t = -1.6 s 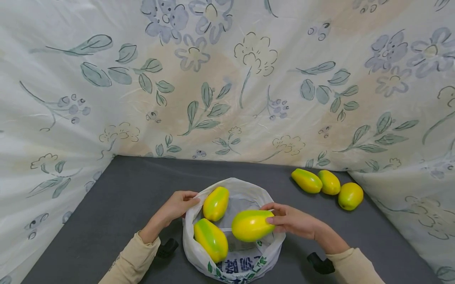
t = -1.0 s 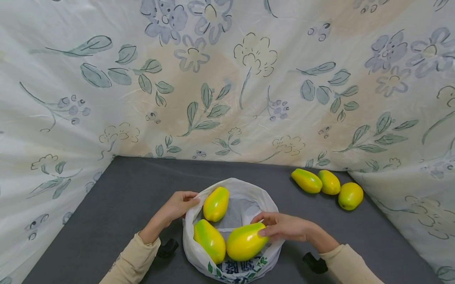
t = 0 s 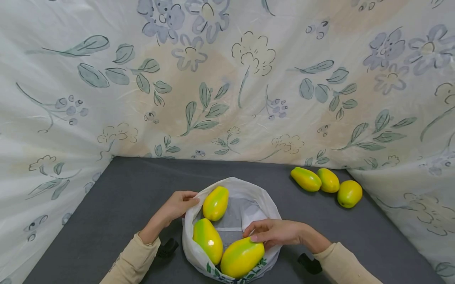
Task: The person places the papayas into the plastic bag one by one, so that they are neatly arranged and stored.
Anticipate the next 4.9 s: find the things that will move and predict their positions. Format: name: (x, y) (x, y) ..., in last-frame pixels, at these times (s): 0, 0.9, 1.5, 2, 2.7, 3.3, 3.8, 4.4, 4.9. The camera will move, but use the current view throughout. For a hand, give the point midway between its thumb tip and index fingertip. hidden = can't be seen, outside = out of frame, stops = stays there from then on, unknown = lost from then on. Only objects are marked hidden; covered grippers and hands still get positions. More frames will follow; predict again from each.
right hand: (249, 238) (255, 229) (279, 209) (303, 195) (332, 185) (360, 186) (371, 189) (380, 194) (377, 194)

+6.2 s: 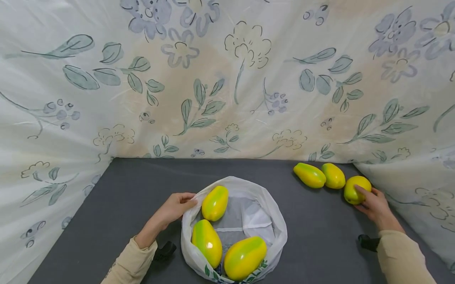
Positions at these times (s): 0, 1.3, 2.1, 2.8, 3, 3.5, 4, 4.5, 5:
yellow-green papaya: (357, 190) (367, 191) (357, 187) (328, 181) (316, 182) (298, 184) (278, 191) (269, 197) (255, 203)
right hand: (369, 186) (379, 188) (368, 184) (339, 177) (326, 178) (309, 177) (289, 184) (278, 190) (263, 195)

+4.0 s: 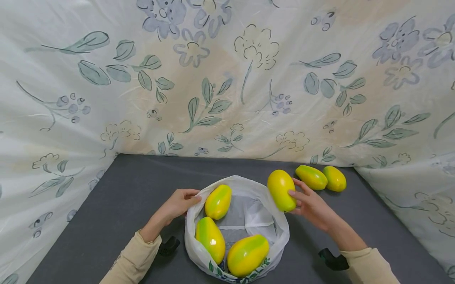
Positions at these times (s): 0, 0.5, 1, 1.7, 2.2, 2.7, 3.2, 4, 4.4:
yellow-green papaya: (282, 190) (273, 196) (260, 201) (244, 211) (239, 214) (236, 216) (235, 221) (235, 224) (235, 224)
right hand: (293, 184) (282, 189) (268, 194) (249, 202) (245, 205) (242, 207) (243, 209) (248, 207) (268, 194)

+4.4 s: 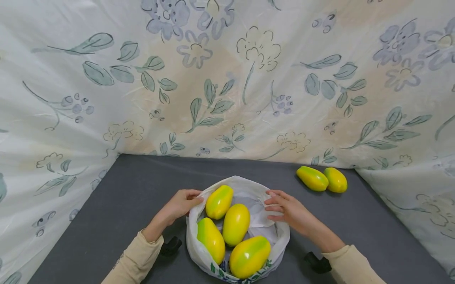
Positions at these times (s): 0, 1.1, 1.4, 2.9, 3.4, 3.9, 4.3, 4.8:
yellow-green papaya: (313, 178) (313, 178) (313, 178) (313, 178) (311, 179) (308, 175) (301, 173) (286, 175)
right hand: (270, 194) (329, 183) (338, 182) (330, 177) (324, 177) (322, 174) (316, 171) (300, 174)

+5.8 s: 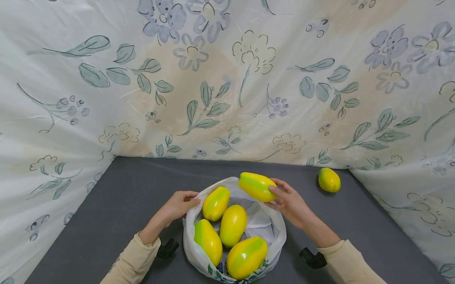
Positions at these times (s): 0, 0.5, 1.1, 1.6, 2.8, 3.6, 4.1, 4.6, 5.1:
yellow-green papaya: (258, 187) (250, 194) (248, 198) stops
right hand: (271, 184) (262, 190) (259, 194) (258, 198) (270, 192) (283, 186) (302, 182) (322, 181) (339, 186)

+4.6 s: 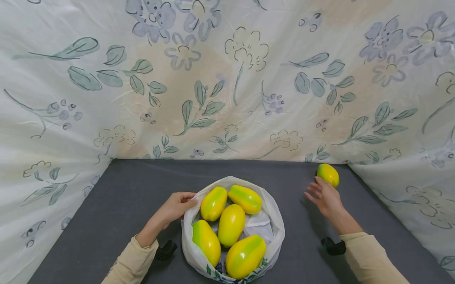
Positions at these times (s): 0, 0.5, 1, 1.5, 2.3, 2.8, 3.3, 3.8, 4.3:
yellow-green papaya: (328, 175) (328, 175) (328, 175) (328, 175) (326, 175) (324, 174) (324, 173) (314, 176) (300, 182)
right hand: (320, 178) (338, 182) (349, 184) (351, 180) (345, 173) (340, 174) (339, 174) (326, 177) (310, 182)

